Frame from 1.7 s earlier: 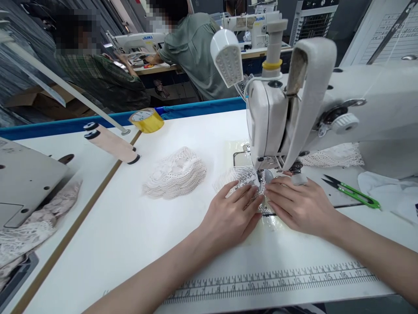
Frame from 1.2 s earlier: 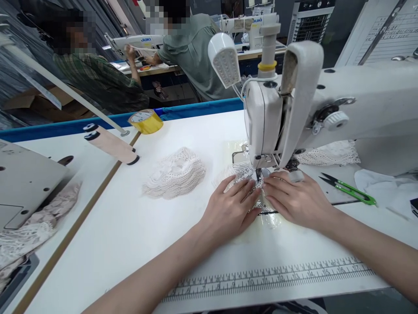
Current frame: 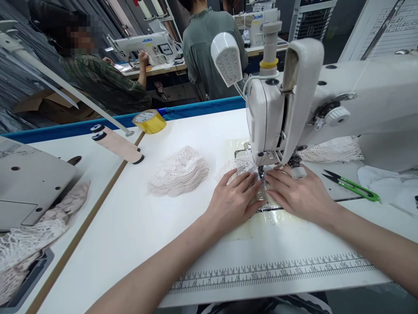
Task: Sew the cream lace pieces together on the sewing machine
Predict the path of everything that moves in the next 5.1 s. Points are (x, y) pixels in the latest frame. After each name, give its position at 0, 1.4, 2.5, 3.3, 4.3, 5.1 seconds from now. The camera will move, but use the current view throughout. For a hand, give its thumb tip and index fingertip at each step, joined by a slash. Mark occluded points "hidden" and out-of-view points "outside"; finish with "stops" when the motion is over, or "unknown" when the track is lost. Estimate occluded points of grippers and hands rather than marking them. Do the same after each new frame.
cream lace piece: (252, 169) (271, 178) (272, 175) (268, 174) (265, 178) (262, 180)
left hand: (264, 199)/(263, 183) (255, 193)/(265, 188) (256, 197)/(264, 191) (253, 192)/(261, 185) (253, 185)/(258, 176) (258, 191)/(258, 178)
right hand: (271, 188)/(266, 177) (271, 186)/(268, 173) (282, 189)/(270, 193) (282, 188)/(267, 189) (281, 184)/(265, 181) unknown

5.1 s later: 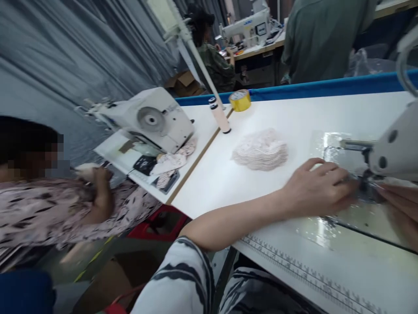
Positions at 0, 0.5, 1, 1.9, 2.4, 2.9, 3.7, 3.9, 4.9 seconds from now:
cream lace piece: (369, 189) (334, 202) (301, 214) (258, 198) (273, 217) (252, 205) (262, 144) (259, 147) (262, 143)

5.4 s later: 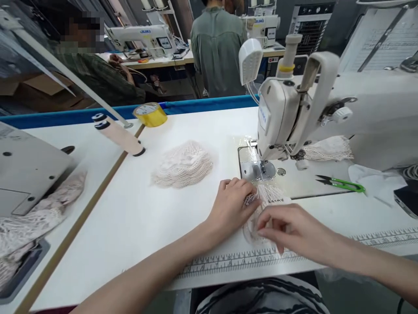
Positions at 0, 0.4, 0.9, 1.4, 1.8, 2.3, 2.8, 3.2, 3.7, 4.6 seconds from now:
cream lace piece: (263, 209) (266, 212) (265, 209) (265, 213) (265, 213) (265, 216) (275, 217) (281, 206) (274, 199) (273, 194)
left hand: (260, 199)/(254, 199) (261, 194)/(250, 197) (251, 194)/(246, 207) (251, 195)/(246, 210) (251, 196)/(248, 211) (260, 201)/(271, 194) (263, 199)/(264, 195) (269, 200)/(272, 189) (269, 197)/(270, 181) (269, 193)/(270, 179)
right hand: (260, 230)/(260, 234) (268, 196)/(265, 190) (270, 193)/(268, 193) (273, 199)/(265, 194) (274, 199)/(263, 197) (280, 213)/(273, 222) (272, 189)/(278, 196) (272, 176)/(272, 177) (274, 183)/(271, 174) (278, 179)/(269, 171)

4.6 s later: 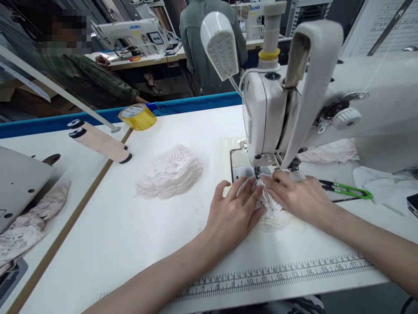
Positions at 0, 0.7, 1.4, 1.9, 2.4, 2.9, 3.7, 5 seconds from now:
cream lace piece: (268, 205) (264, 196) (266, 183) (264, 191) (263, 191) (263, 184) (262, 181) (254, 171)
left hand: (263, 205)/(264, 188) (270, 228)/(261, 209) (258, 191)/(251, 201) (258, 207)/(263, 204) (255, 211)/(265, 202) (254, 197)/(263, 188) (254, 180)/(258, 189) (258, 195)/(262, 185)
right hand: (274, 187)/(264, 177) (276, 212)/(274, 203) (279, 184)/(267, 181) (277, 201)/(269, 203) (280, 201)/(269, 203) (274, 191)/(266, 187) (267, 181)/(262, 178) (272, 182)/(265, 181)

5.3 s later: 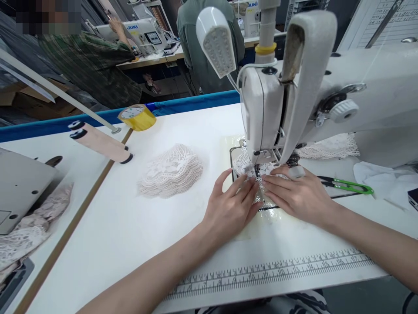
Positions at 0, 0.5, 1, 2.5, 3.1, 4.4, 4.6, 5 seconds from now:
cream lace piece: (253, 167) (254, 164) (254, 165) (264, 192) (263, 193) (263, 184) stops
left hand: (260, 200)/(263, 187) (259, 197)/(261, 185) (258, 191)/(260, 178) (256, 197)/(258, 181) (259, 199)/(262, 184) (255, 204)/(262, 192) (255, 205)/(263, 192) (255, 202)/(263, 189)
right hand: (268, 191)/(264, 185) (269, 188)/(263, 181) (267, 184)/(263, 171) (269, 187)/(263, 174) (269, 187)/(264, 171) (275, 196)/(266, 196) (275, 196)/(266, 197) (275, 194)/(266, 193)

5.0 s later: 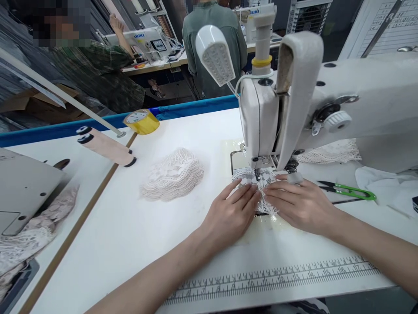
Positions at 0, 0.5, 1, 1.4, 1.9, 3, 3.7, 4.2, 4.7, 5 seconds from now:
cream lace piece: (263, 188) (260, 184) (256, 179) (253, 177) (254, 175) (248, 165) (201, 242) (267, 227) (262, 230) (262, 232)
left hand: (256, 207)/(263, 194) (253, 197)/(261, 187) (257, 208)/(263, 195) (258, 203)/(261, 189) (258, 203)/(259, 190) (256, 194)/(255, 173) (222, 181)/(215, 197) (258, 211)/(250, 205) (260, 201)/(258, 198) (261, 203)/(261, 196)
right hand: (275, 199)/(266, 198) (272, 195)/(263, 193) (272, 197)/(264, 193) (273, 193)/(264, 189) (271, 193)/(264, 190) (272, 189)/(264, 182) (261, 271)/(236, 253) (275, 199)/(269, 192) (273, 203)/(265, 201) (273, 202)/(263, 202)

